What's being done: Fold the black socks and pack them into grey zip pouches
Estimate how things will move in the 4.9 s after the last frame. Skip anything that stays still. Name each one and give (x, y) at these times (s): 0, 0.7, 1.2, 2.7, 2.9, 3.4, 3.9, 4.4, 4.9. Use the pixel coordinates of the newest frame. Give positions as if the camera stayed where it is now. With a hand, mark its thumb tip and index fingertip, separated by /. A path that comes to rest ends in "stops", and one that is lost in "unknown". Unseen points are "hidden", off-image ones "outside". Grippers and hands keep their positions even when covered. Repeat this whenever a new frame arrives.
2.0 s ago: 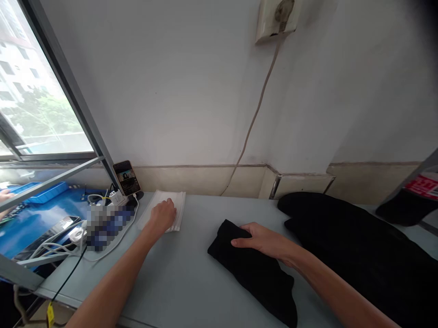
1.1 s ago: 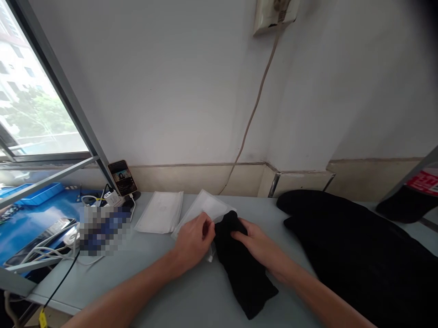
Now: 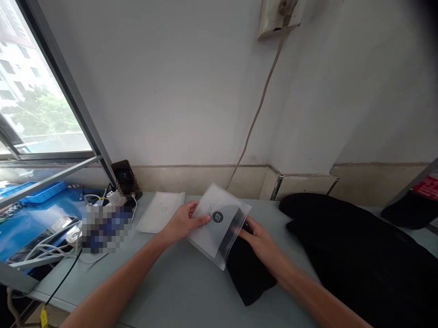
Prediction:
black sock: (245, 264) (231, 233) (222, 217) (240, 224) (239, 226) (235, 229) (232, 233) (226, 249) (227, 254)
grey zip pouch: (218, 224) (205, 216) (206, 216) (220, 230) (222, 231) (223, 233) (221, 237) (223, 249) (227, 253)
left hand: (212, 215)/(209, 208) (207, 211)/(204, 212) (206, 206)/(203, 209) (207, 209)/(212, 219) (210, 210)/(217, 218) (209, 209)/(216, 216) (206, 209)/(218, 220) (208, 209)/(221, 224) (207, 208)/(223, 213)
right hand: (229, 222)/(225, 212) (231, 230)/(226, 218) (240, 213)/(237, 226) (238, 219)/(236, 216) (237, 217)/(233, 217) (236, 217)/(232, 213) (231, 230)/(222, 230) (229, 235)/(221, 232) (228, 248)/(223, 233)

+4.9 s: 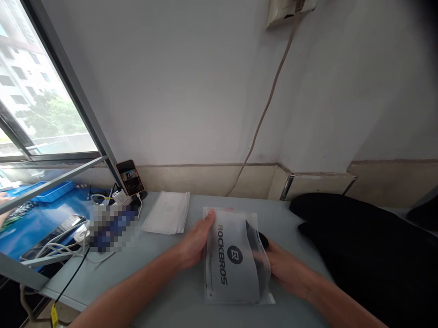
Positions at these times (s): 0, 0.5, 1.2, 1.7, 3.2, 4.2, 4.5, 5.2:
black sock: (236, 258) (240, 262) (240, 261) (227, 241) (226, 241) (216, 230) (218, 233) (229, 228)
grey zip pouch: (235, 256) (240, 259) (243, 259) (227, 238) (228, 237) (218, 227) (219, 230) (230, 225)
left hand: (213, 209)/(230, 214) (220, 215)/(236, 238) (240, 240)/(240, 238) (220, 214)/(219, 213) (221, 216)/(222, 217) (209, 207)/(206, 204) (215, 213)/(201, 200) (238, 250)/(235, 226)
right hand: (236, 252)/(230, 235) (237, 237)/(229, 232) (234, 234)/(231, 240) (236, 231)/(253, 233) (239, 236)/(228, 215) (235, 235)/(243, 235) (236, 232)/(239, 224) (247, 224)/(241, 221)

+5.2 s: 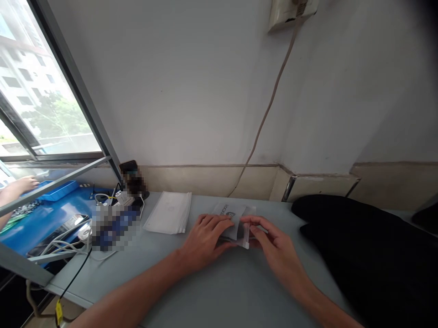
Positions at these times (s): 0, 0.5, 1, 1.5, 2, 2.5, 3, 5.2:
black sock: (230, 228) (248, 235) (249, 254) (251, 276) (241, 285) (209, 229) (218, 209) hidden
grey zip pouch: (231, 225) (238, 229) (241, 237) (253, 276) (246, 285) (211, 231) (216, 209) (213, 229)
left hand: (239, 250)/(236, 226) (225, 234)/(231, 226) (221, 240)/(229, 236) (228, 221)/(227, 227) (230, 226)/(222, 235) (192, 192)/(191, 200) (196, 208)/(199, 207) (220, 224)/(220, 208)
right hand: (249, 224)/(242, 222) (245, 235)/(238, 227) (244, 242)/(238, 235) (231, 218)/(233, 229) (227, 226)/(230, 240) (241, 216)/(249, 227) (247, 206)/(231, 219) (349, 204)/(357, 201)

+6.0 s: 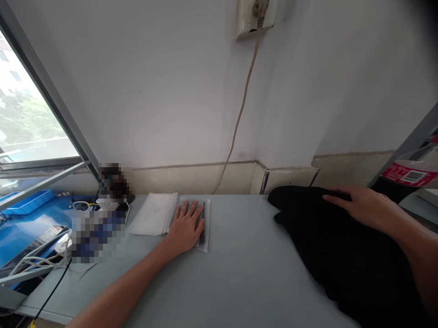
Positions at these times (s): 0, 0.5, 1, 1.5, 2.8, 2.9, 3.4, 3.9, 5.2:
black sock: (349, 251) (318, 256) (241, 258) (237, 250) (244, 238) (237, 234) (240, 228) (239, 233) (252, 242)
left hand: (203, 220)/(204, 205) (237, 244)/(226, 202) (221, 188)/(219, 191) (234, 217)/(235, 210) (230, 223)/(227, 225) (228, 217)/(224, 219) (220, 215)/(214, 203) (220, 224)/(226, 214) (238, 244)/(232, 223)
right hand: (323, 192)/(328, 189) (286, 217)/(279, 201) (253, 189)/(253, 189) (271, 210)/(269, 213) (260, 225)/(251, 226) (254, 224)/(246, 220) (247, 208)/(252, 218) (247, 220)/(242, 218) (240, 228)/(239, 223)

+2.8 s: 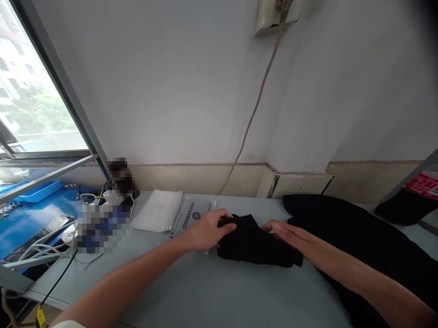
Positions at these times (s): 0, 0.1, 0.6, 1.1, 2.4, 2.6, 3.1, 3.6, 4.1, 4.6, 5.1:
black sock: (257, 243) (249, 238) (250, 233) (249, 237) (260, 247) (264, 257) (286, 271) (279, 261) (254, 266) (253, 262) (254, 272)
grey zip pouch: hidden hidden hidden hidden hidden hidden (163, 207) (208, 210) (215, 213) (219, 211) (221, 217)
left hand: (239, 225)/(234, 227) (236, 219)/(231, 221) (227, 217)/(220, 203) (227, 226)/(233, 216) (244, 248)/(238, 225) (225, 220)/(228, 212) (171, 208)/(166, 212) (206, 217)/(202, 224) (222, 223)/(220, 229) (232, 230)/(233, 235) (235, 236)/(231, 242)
right hand: (270, 230)/(259, 230) (264, 228)/(254, 223) (255, 212)/(260, 222) (255, 223)/(250, 222) (248, 231)/(246, 226) (247, 243)/(246, 229) (262, 249)/(255, 237) (260, 241)/(249, 229) (238, 226)/(232, 223) (242, 219)/(239, 219) (236, 226)/(233, 226)

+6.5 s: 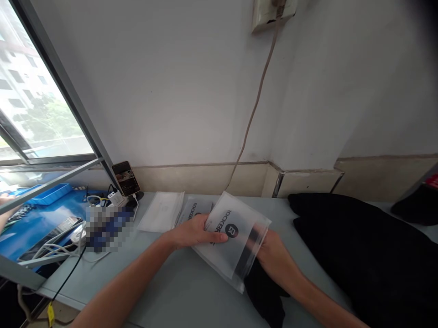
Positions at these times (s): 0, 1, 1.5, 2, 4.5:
black sock: (259, 278) (254, 256) (246, 236) (250, 236) (239, 247)
grey zip pouch: (231, 239) (223, 225) (216, 214) (222, 225) (237, 246)
left hand: (232, 239)/(232, 233) (223, 225)/(221, 218) (217, 214)/(214, 210) (222, 222)/(219, 216) (219, 210)/(231, 226)
right hand: (235, 230)/(228, 222) (245, 219)/(238, 221) (251, 212)/(246, 231) (246, 225)/(240, 215) unknown

